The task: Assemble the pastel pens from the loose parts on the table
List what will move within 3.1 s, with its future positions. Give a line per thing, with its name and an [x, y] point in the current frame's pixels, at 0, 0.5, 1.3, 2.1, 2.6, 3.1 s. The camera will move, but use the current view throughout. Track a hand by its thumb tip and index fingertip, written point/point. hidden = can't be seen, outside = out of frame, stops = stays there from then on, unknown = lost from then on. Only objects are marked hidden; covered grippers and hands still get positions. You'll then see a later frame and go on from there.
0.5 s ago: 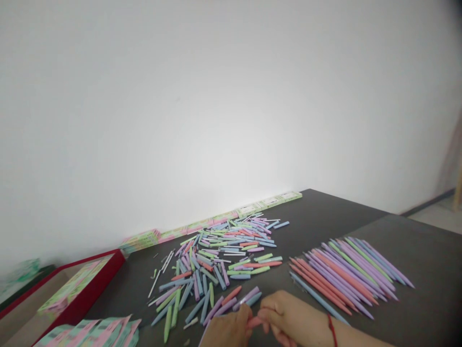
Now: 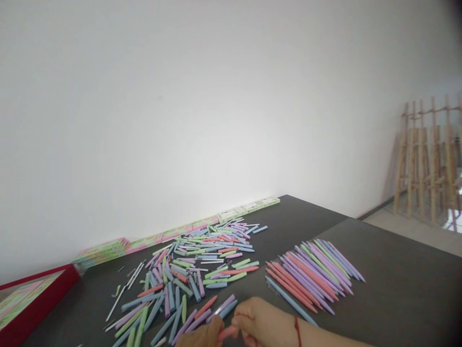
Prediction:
pink tapered pen barrel: [231, 332] [229, 339] [230, 342] [233, 323] [222, 320] outside
pink pen rear tube: [222, 341] [221, 343] [224, 345] [215, 328] [199, 304] [180, 323]
right hand: [234, 330]/[238, 340] [233, 338]/outside outside [235, 335]/[234, 333] [225, 319]/[227, 343] outside

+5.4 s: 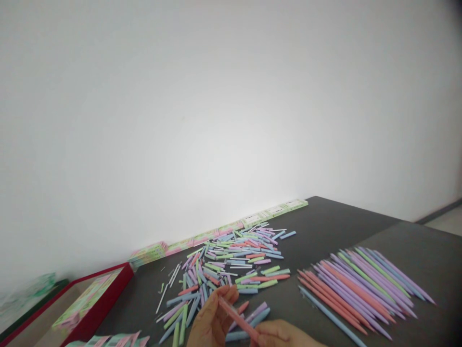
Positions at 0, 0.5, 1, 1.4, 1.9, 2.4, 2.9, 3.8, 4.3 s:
pink tapered pen barrel: hidden hidden [259, 333] [260, 335] [274, 339] [267, 345] [271, 333] [266, 339] [267, 326]
pink pen rear tube: [229, 309] [235, 313] [242, 316] [234, 313] [248, 330] [260, 346] [257, 342] [258, 344] hidden

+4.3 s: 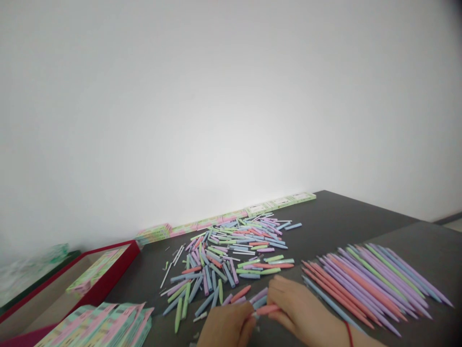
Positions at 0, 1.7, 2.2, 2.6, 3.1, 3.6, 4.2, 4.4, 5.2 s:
pink tapered pen barrel: [269, 309] [274, 280] [268, 289] [262, 299] [270, 303] [261, 311] [255, 313] [262, 312] [272, 336]
pink pen rear tube: hidden [231, 299] [232, 296] [234, 293] [235, 289] hidden hidden hidden hidden
pink pen rear tube: [216, 263] [216, 263] [216, 263] [216, 263] [216, 263] [216, 263] [220, 256] [222, 253] [243, 310]
thin white ink refill: [254, 313] [252, 290] [246, 282] [240, 296] [256, 304] hidden hidden hidden hidden
left hand: [250, 319]/[250, 327] [230, 307]/[238, 300] unknown
right hand: [265, 316]/[272, 316] [274, 280]/[279, 292] [265, 288]/[265, 297] [259, 300]/[263, 308] [273, 311]/[264, 302] [260, 322]/[262, 324] [262, 328]/[252, 317] [259, 312]/[254, 307] [257, 314]/[262, 334]

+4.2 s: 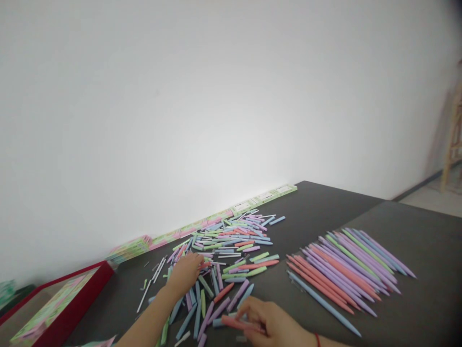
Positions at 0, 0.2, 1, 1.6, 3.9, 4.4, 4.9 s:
pink tapered pen barrel: [240, 325] [247, 324] outside outside [259, 293] stops
pink pen rear tube: [204, 264] [205, 262] [229, 323] [231, 340] [211, 334] stops
left hand: [201, 266]/[203, 269] [208, 264]/[206, 269] [230, 318]/[222, 295] [236, 335]/[241, 312] outside/[248, 346] unknown
right hand: [250, 338]/[239, 328] [245, 322]/[239, 318] [241, 328]/outside [245, 337]/outside [257, 341]/[255, 344] [259, 305]/[266, 309] [254, 327]/[255, 328]

